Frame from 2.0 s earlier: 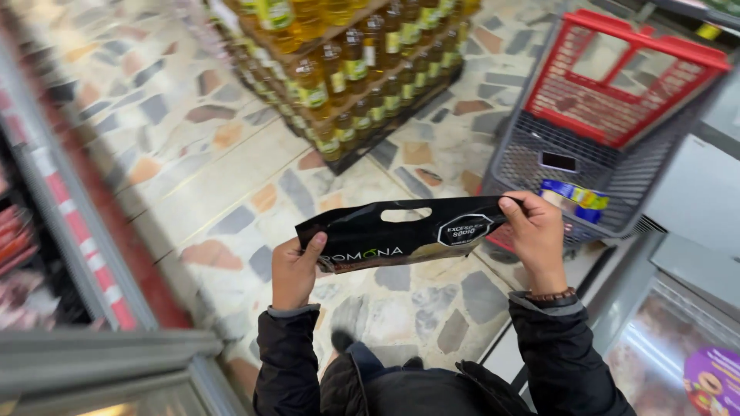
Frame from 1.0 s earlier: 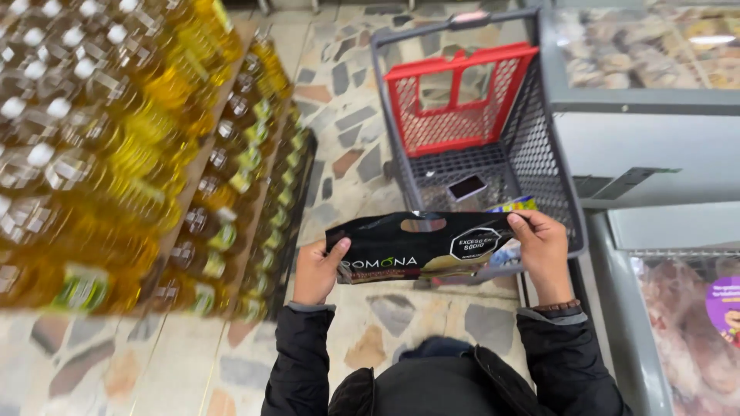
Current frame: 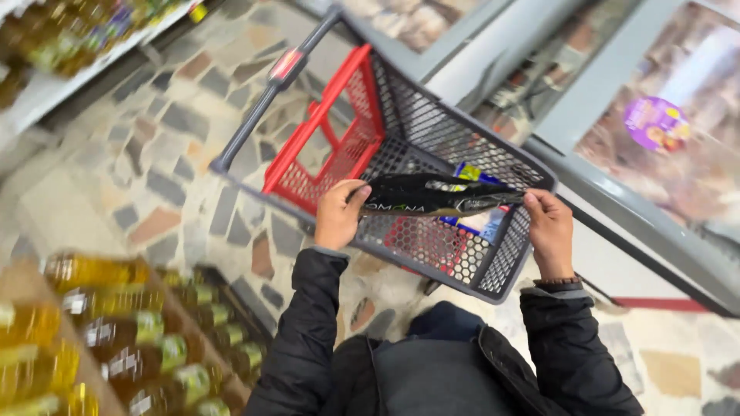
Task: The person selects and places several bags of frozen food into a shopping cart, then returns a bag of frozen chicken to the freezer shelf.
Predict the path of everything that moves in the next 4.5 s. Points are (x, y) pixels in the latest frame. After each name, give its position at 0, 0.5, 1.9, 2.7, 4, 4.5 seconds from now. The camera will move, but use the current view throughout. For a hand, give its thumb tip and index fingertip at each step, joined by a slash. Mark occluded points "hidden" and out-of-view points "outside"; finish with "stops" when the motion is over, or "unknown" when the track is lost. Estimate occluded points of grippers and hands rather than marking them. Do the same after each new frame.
black Pomona hamburger bag: (439, 198) (437, 176) (422, 142) stops
left hand: (368, 186)/(368, 186) (385, 140)/(381, 145) (396, 116)/(394, 117) (416, 186)/(419, 175) (402, 191)/(408, 175) (413, 190)/(421, 172)
right hand: (529, 192)/(522, 190) (513, 167)/(508, 163) (453, 135)/(458, 126) (469, 192)/(479, 188) (509, 193)/(511, 191) (503, 217)/(503, 214)

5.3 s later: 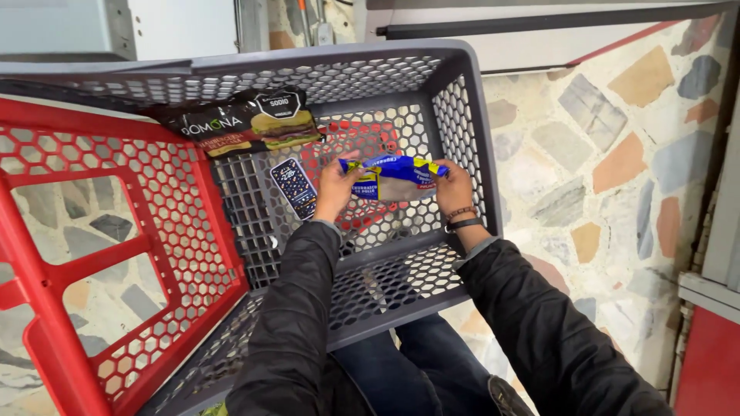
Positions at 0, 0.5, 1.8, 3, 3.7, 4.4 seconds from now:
blue and yellow Friko chicken bag: (391, 178) (409, 182) (345, 284) outside outside outside
left hand: (363, 171)/(362, 160) (376, 176)/(378, 173) (203, 307)/(224, 275) outside outside outside
right hand: (432, 175)/(431, 164) (447, 172)/(444, 171) (399, 255)/(411, 196) outside outside outside

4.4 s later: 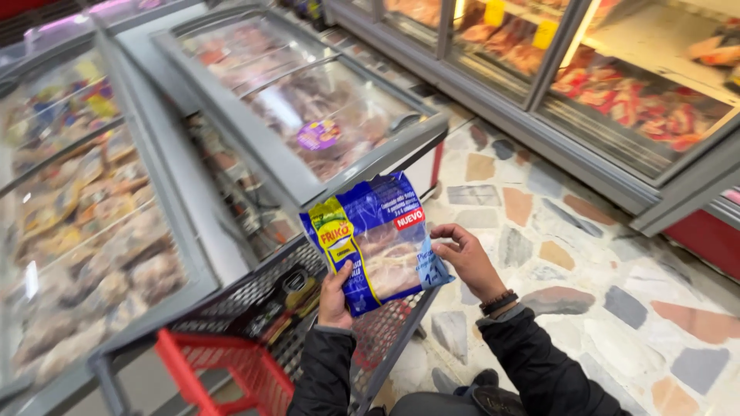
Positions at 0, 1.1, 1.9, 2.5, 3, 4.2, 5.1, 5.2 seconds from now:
blue and yellow Friko chicken bag: (376, 244) (553, 130) (562, 39) outside outside outside outside outside
glass freezer door with gray frame: (503, 40) (503, 40) (503, 40) (503, 40) (503, 40) (503, 40) outside outside
left hand: (350, 259)/(354, 259) (529, 142)/(517, 142) (544, 43)/(537, 46) outside outside outside outside outside
right hand: (432, 247)/(433, 230) (582, 119)/(583, 116) (587, 28)/(587, 30) outside outside outside outside outside

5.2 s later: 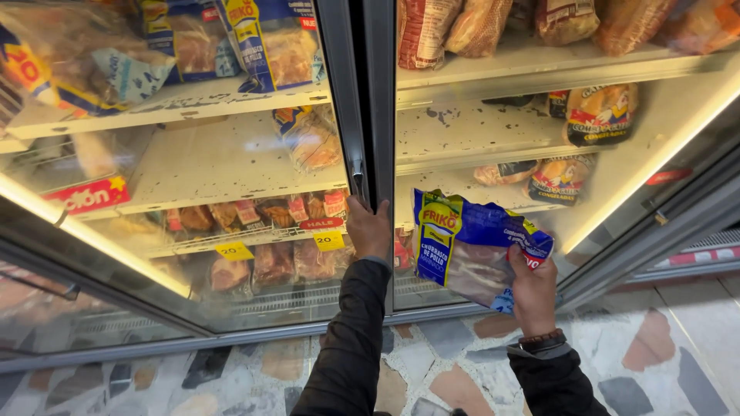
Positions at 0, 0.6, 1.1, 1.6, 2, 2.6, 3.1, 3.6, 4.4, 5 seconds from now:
blue and yellow Friko chicken bag: (478, 250) (509, 237) (501, 257) (447, 295) (383, 338) (327, 388) (296, 402) (311, 319) (318, 236) (256, 198)
glass freezer door with gray frame: (208, 179) (201, 198) (213, 230) (221, 286) (149, 372) outside outside stops
left hand: (386, 203)/(367, 208) (388, 207)/(376, 230) (370, 262)/(372, 281) (331, 370)/(342, 390) outside outside outside (211, 374)/(208, 394) (240, 295)/(232, 289) (217, 219)/(208, 209)
right hand: (520, 245)/(515, 234) (547, 226)/(542, 222) (538, 235)/(531, 233) (471, 269)/(467, 266) (403, 305)/(399, 300) (344, 351)/(340, 341) (310, 362)/(306, 349) (333, 286)/(332, 283) (345, 216)/(345, 214) (283, 174)/(282, 179)

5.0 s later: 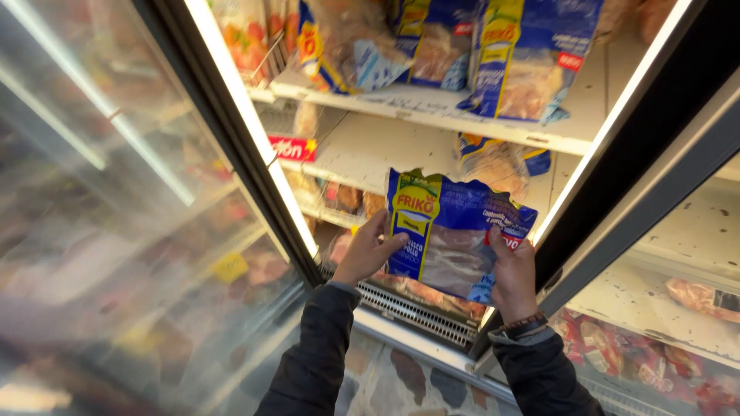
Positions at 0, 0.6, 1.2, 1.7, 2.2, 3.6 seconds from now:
blue and yellow Friko chicken bag: (454, 235) (460, 147) (414, 83) (427, 29) stops
left hand: (410, 238)/(403, 223) (418, 136)/(415, 138) (371, 75)/(371, 87) (381, 22)/(383, 34) (397, 83)/(395, 34) (403, 78)/(399, 46)
right hand: (495, 223)/(490, 227) (493, 139)/(491, 137) (434, 142)/(467, 103) (437, 93)/(466, 62) (445, 87)/(462, 60) (448, 85)/(457, 68)

